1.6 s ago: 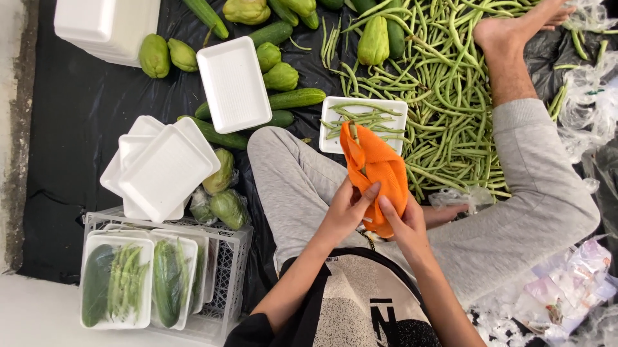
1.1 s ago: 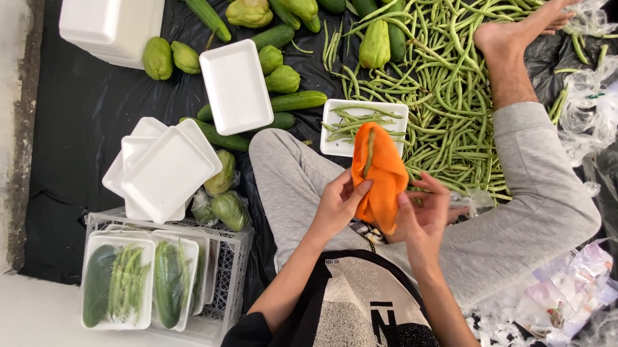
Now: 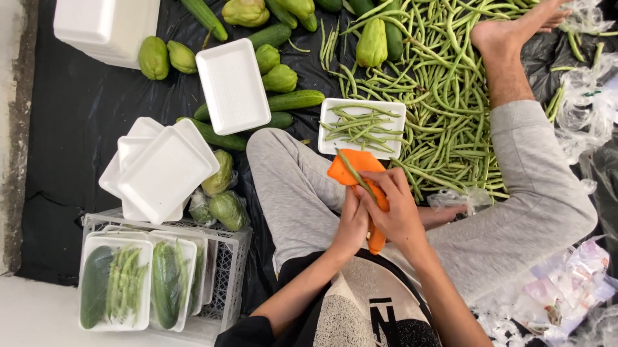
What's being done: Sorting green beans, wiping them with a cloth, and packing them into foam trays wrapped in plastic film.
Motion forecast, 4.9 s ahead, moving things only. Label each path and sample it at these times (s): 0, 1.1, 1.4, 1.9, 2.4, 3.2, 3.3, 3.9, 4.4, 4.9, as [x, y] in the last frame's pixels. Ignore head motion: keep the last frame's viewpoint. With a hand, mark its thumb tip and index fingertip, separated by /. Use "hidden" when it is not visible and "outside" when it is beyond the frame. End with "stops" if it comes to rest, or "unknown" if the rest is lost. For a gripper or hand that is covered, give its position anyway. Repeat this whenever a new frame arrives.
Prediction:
orange cloth: [361, 175] [357, 180] [346, 182] [362, 187] [389, 249] [357, 223] [356, 221] [352, 188] [388, 201] [370, 233]
green bean: [355, 173] [353, 198] [352, 205] [399, 183] [460, 147] [370, 129] [369, 127] hidden hidden hidden
left hand: [366, 197]/[358, 171] [356, 173]/[364, 175] [329, 175]/[342, 172] [353, 184]/[363, 190] [382, 224]/[394, 212] [341, 189]/[358, 196] [341, 191]/[356, 195] [343, 186]/[347, 178] [330, 165]/[347, 163] [360, 200]/[358, 215]
right hand: [360, 189]/[360, 173] [355, 215]/[355, 197] [350, 217]/[348, 202] [381, 210]/[391, 197] [433, 165]/[436, 168] [376, 131]/[382, 128] [372, 129]/[378, 126] [359, 207]/[363, 183] [389, 194]/[399, 212] [389, 208]/[381, 214]

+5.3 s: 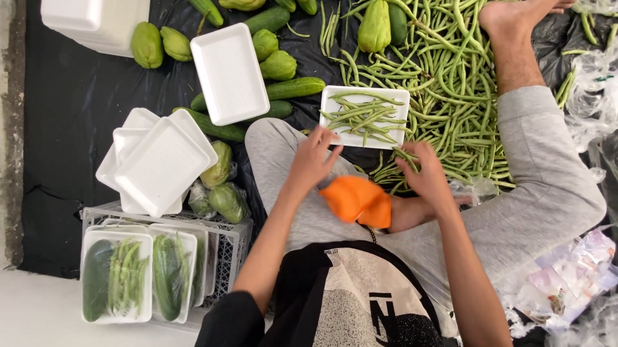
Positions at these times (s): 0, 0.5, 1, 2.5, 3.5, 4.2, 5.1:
orange cloth: [357, 200] [357, 200] [367, 161] [334, 208] stops
left hand: [342, 149]/[338, 141] [334, 133]/[327, 118] [348, 132]/[334, 119] [336, 121]/[339, 107] [345, 116]/[338, 112] [349, 120]/[345, 116] [350, 112]/[345, 107]
right hand: [395, 160]/[401, 146] [399, 133]/[402, 129] [376, 165]/[380, 167] [377, 135]/[382, 107] [382, 108]/[380, 100] [403, 109]/[410, 107] [390, 105]/[397, 97]

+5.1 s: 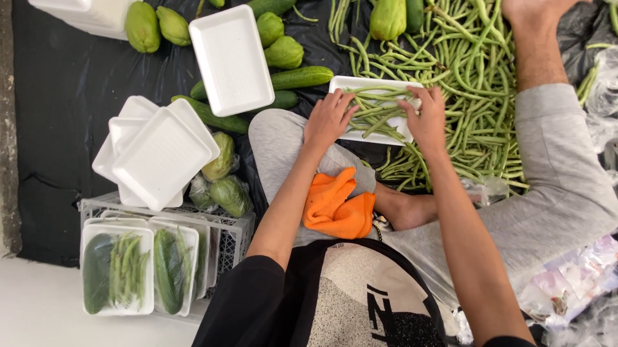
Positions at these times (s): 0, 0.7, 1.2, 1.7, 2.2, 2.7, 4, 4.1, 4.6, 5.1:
orange cloth: [338, 206] [338, 206] [338, 206] [338, 206] [338, 206] [338, 206] [352, 213] [354, 202] [331, 167] [383, 197]
green bean: hidden hidden hidden hidden hidden hidden hidden [419, 156] [424, 145] [389, 160]
left hand: [357, 105]/[352, 99] [360, 117]/[355, 114] [362, 114]/[357, 112] [362, 109]/[356, 110] [348, 125]/[376, 106] [356, 119]/[371, 102] [339, 209]/[338, 199] [337, 196]/[336, 185] [302, 171]/[315, 175] [384, 189]/[382, 188]
right hand: [400, 98]/[408, 89] [391, 119]/[398, 118] [392, 101]/[389, 82] [408, 108]/[409, 100] [436, 103]/[434, 74] [449, 88]/[454, 86] [451, 153]/[448, 147] [421, 167]/[427, 157] [414, 151]/[420, 141] [383, 193]/[387, 173]

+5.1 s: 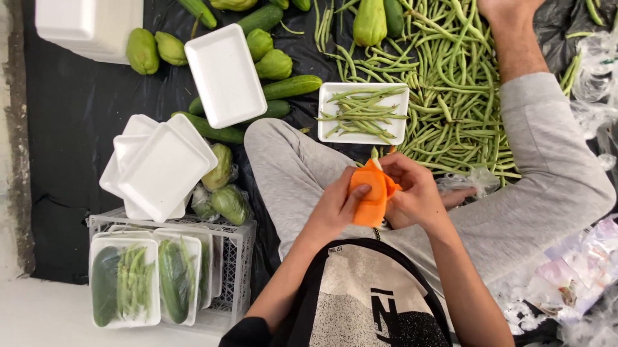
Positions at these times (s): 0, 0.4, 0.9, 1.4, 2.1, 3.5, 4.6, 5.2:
orange cloth: [371, 193] [372, 201] [347, 162] [339, 164] [364, 177] [329, 184] stops
green bean: [375, 157] [409, 140] [347, 163] [360, 202] [326, 164] hidden hidden hidden
left hand: [369, 185]/[369, 184] [370, 196]/[363, 199] [350, 177]/[351, 160] [348, 174]/[345, 159] [350, 181]/[342, 169] [323, 109]/[315, 104] [327, 101]/[317, 100] [327, 99]/[315, 102]
right hand: [372, 189]/[375, 170] [408, 141]/[413, 139] [360, 186]/[368, 178] [362, 205]/[362, 201] [373, 204]/[368, 196] [397, 104]/[408, 102] [398, 131]/[409, 103] [395, 124]/[406, 103]

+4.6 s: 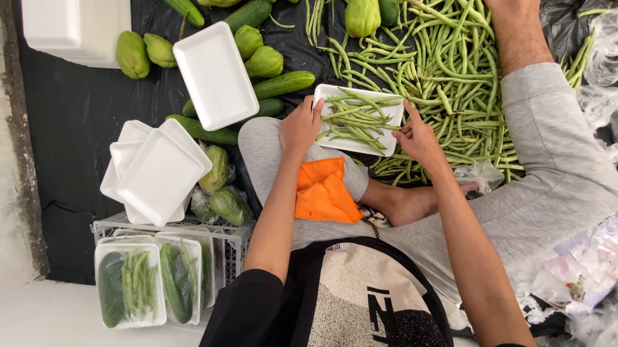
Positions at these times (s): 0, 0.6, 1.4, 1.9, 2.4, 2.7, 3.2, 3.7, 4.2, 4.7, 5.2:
clear plastic film cover: [478, 176] [478, 176] [450, 181] [451, 188] [398, 154] [364, 174] [362, 178] [392, 177] [351, 154] [379, 184] [351, 196]
left hand: [321, 104]/[312, 102] [320, 102]/[309, 104] [324, 102]/[314, 105] [324, 104]/[314, 106] [326, 104]/[317, 109] [328, 110]/[318, 114] [327, 111]/[319, 118] [384, 183]/[387, 172] [356, 159]/[354, 160] [321, 150]/[361, 165] [290, 136]/[300, 163]
right hand: [395, 132]/[406, 102] [392, 125]/[403, 102] [467, 178]/[460, 174] [466, 172]/[460, 168] [432, 140]/[424, 142] [390, 160]/[388, 134] [376, 173]/[375, 164] [405, 159]/[410, 148] [357, 198]/[360, 190] [433, 169]/[436, 158] [395, 209]/[398, 218]

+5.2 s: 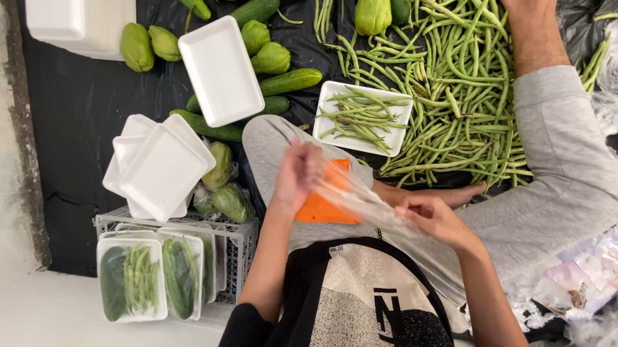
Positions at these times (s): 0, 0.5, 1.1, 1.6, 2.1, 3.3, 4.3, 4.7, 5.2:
clear plastic film cover: [357, 198] [387, 195] [390, 199] [389, 176] [380, 207] [373, 197] [395, 192] [383, 199] [396, 197]
left hand: [296, 135]/[306, 162] [355, 156]/[378, 159] [369, 187]/[364, 198] [332, 154]/[336, 171] [370, 185]/[372, 196] [374, 183]/[373, 194] [373, 177]/[371, 192] [370, 172]/[367, 183] [359, 173]/[365, 181]
right hand: [401, 211]/[403, 220] [414, 179]/[397, 160] [411, 178]/[414, 186] [435, 171]/[420, 148] [389, 195]/[388, 200] [372, 206]/[381, 198] [440, 167]/[419, 158] [406, 187]/[403, 197] [454, 178]/[440, 179]

